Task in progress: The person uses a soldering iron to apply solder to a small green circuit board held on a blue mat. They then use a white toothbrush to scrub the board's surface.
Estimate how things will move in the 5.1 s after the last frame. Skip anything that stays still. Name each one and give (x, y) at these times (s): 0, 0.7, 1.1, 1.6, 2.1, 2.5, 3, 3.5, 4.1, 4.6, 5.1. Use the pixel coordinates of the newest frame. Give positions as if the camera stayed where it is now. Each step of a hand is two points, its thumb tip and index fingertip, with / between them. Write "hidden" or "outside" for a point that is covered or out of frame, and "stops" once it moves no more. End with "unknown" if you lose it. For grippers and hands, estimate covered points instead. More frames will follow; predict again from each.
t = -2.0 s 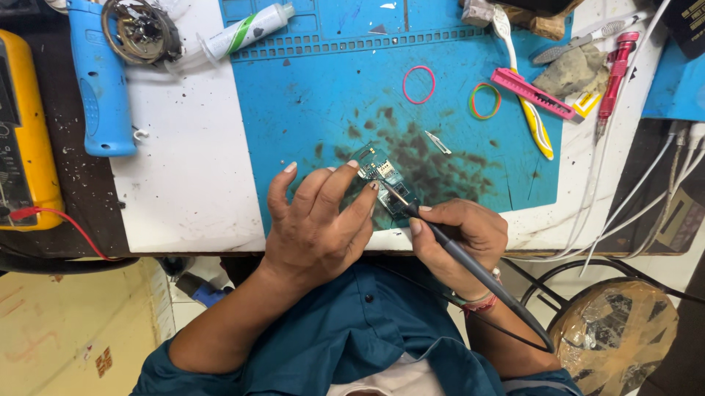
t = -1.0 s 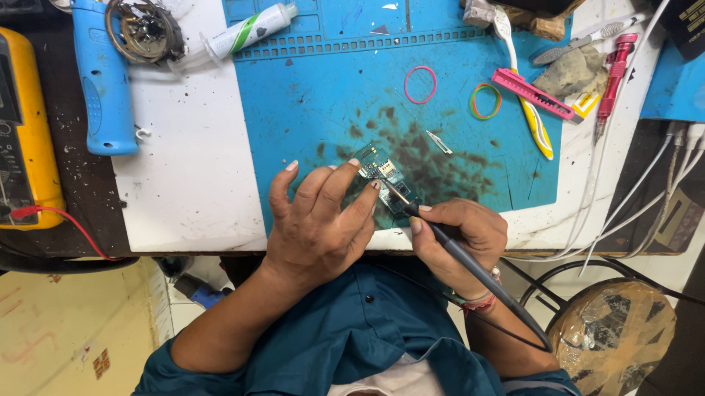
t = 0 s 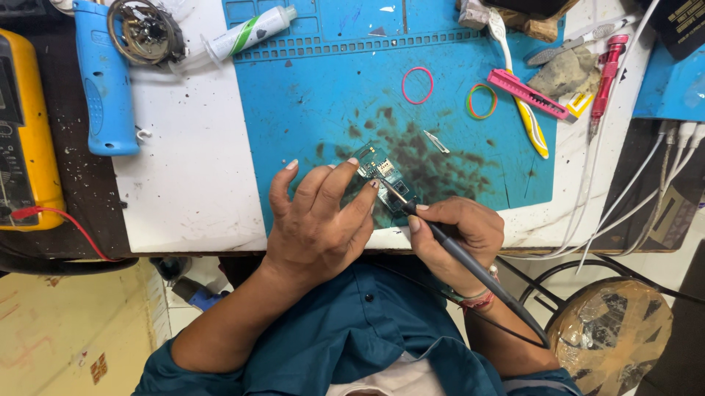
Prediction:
dark grey corded soldering iron: (451, 246) (573, 5) outside (655, 7) outside outside (528, 182) (605, 69) (624, 35) (643, 32) (617, 35)
right hand: (414, 218)/(423, 209) outside outside (557, 27)/outside (551, 26)/outside outside (514, 125)/(525, 89) (520, 53)/(607, 15) (548, 21)/outside (559, 20)/outside (549, 26)/outside

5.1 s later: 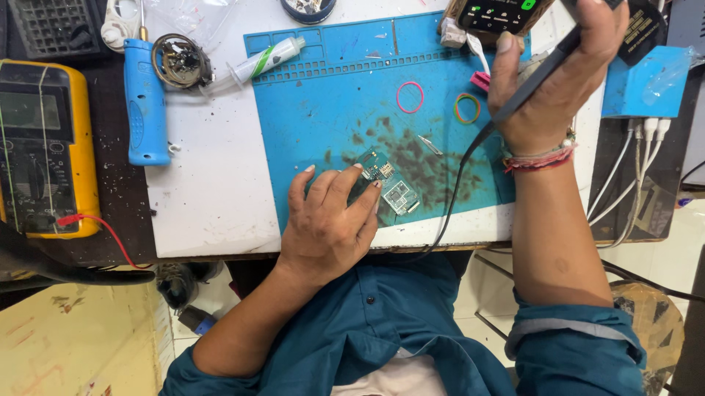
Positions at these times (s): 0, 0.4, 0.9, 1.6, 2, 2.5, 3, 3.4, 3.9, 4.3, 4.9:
dark grey corded soldering iron: (564, 48) (539, 31) (503, 174) (444, 235) (443, 237) (445, 240) (444, 237) (454, 235) (459, 245) (454, 243) (452, 241)
left hand: (373, 209)/(377, 183) (372, 209)/(376, 184) (373, 208)/(375, 183) (382, 213)/(375, 189) stops
right hand: (513, 46)/outside (502, 37)/outside (477, 153)/(499, 112) (414, 204)/(427, 177) (411, 209)/(422, 183) (414, 208)/(425, 184) (412, 209)/(422, 185) (427, 207)/(438, 184) (421, 213)/(429, 206) (413, 214)/(420, 205) (411, 212)/(419, 205)

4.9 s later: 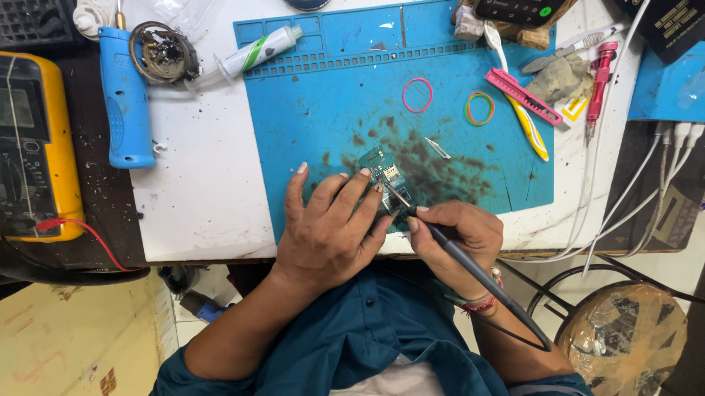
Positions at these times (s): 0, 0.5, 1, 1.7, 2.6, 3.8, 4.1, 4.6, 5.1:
small green circuit board: (389, 185) (389, 185) (395, 191) (390, 178) (390, 172) stops
dark grey corded soldering iron: (456, 253) (457, 251) (497, 257) (484, 252) (458, 257) stops
left hand: (386, 220)/(375, 190) (385, 218)/(374, 190) (371, 212)/(399, 163) (383, 236)/(387, 184) (390, 217)/(384, 185) stops
right hand: (413, 219)/(422, 211) (414, 221)/(421, 210) (473, 219)/(486, 205) (452, 215)/(466, 202) (418, 218)/(431, 214) stops

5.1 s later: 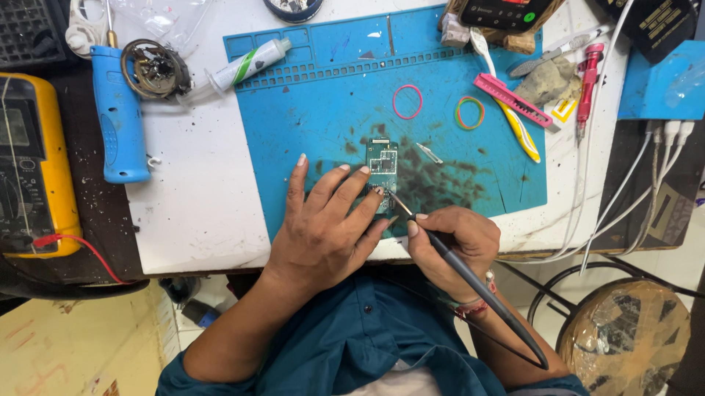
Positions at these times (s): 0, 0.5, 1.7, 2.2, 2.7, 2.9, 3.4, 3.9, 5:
left hand: (384, 225)/(376, 194) (383, 226)/(376, 195) (384, 225)/(376, 195) (383, 225)/(376, 194) (384, 226)/(377, 195) (385, 226)/(374, 191) (357, 216)/(374, 175) (364, 207)/(369, 169) (366, 208)/(368, 173)
right hand: (412, 226)/(423, 222) (414, 226)/(423, 222) (415, 224)/(424, 220) (416, 225)/(424, 222) (416, 225)/(425, 223) (427, 224)/(437, 219) (425, 229)/(434, 223) (402, 229)/(414, 219) (403, 227)/(411, 216)

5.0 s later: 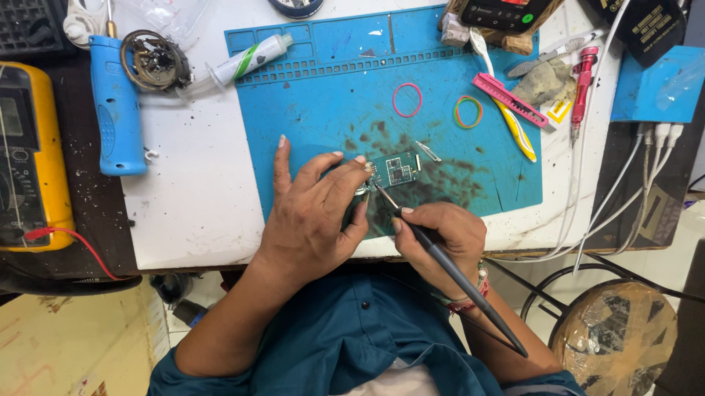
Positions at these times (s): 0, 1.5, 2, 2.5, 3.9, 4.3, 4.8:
left hand: (363, 204)/(365, 169) (363, 205)/(366, 171) (365, 205)/(365, 171) (364, 206)/(364, 171) (363, 210)/(365, 188) stops

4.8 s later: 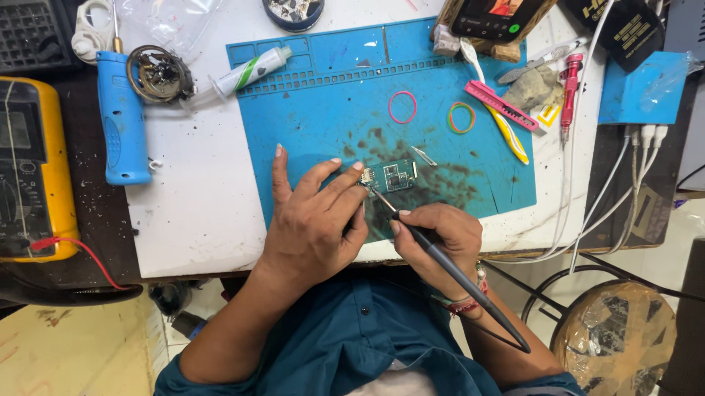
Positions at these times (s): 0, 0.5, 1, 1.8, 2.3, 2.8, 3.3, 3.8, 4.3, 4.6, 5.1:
small green circuit board: (380, 178) (380, 178) (380, 178) (380, 177) (381, 177) (381, 178) (381, 178) (381, 178) (380, 179) (383, 182) (367, 201)
dark grey corded soldering iron: (439, 256) (441, 256) (438, 257) (438, 256) (438, 255) (438, 257) (438, 258) (438, 257) (458, 255) (423, 239) (428, 269)
right hand: (397, 226)/(406, 216) (398, 224)/(407, 215) (395, 225)/(406, 215) (396, 225)/(406, 215) (396, 224)/(406, 215) (395, 226)/(405, 217) (395, 226)/(405, 217) (396, 226)/(406, 217) (416, 221)/(425, 209) (396, 213)/(422, 174) (395, 256)/(409, 211)

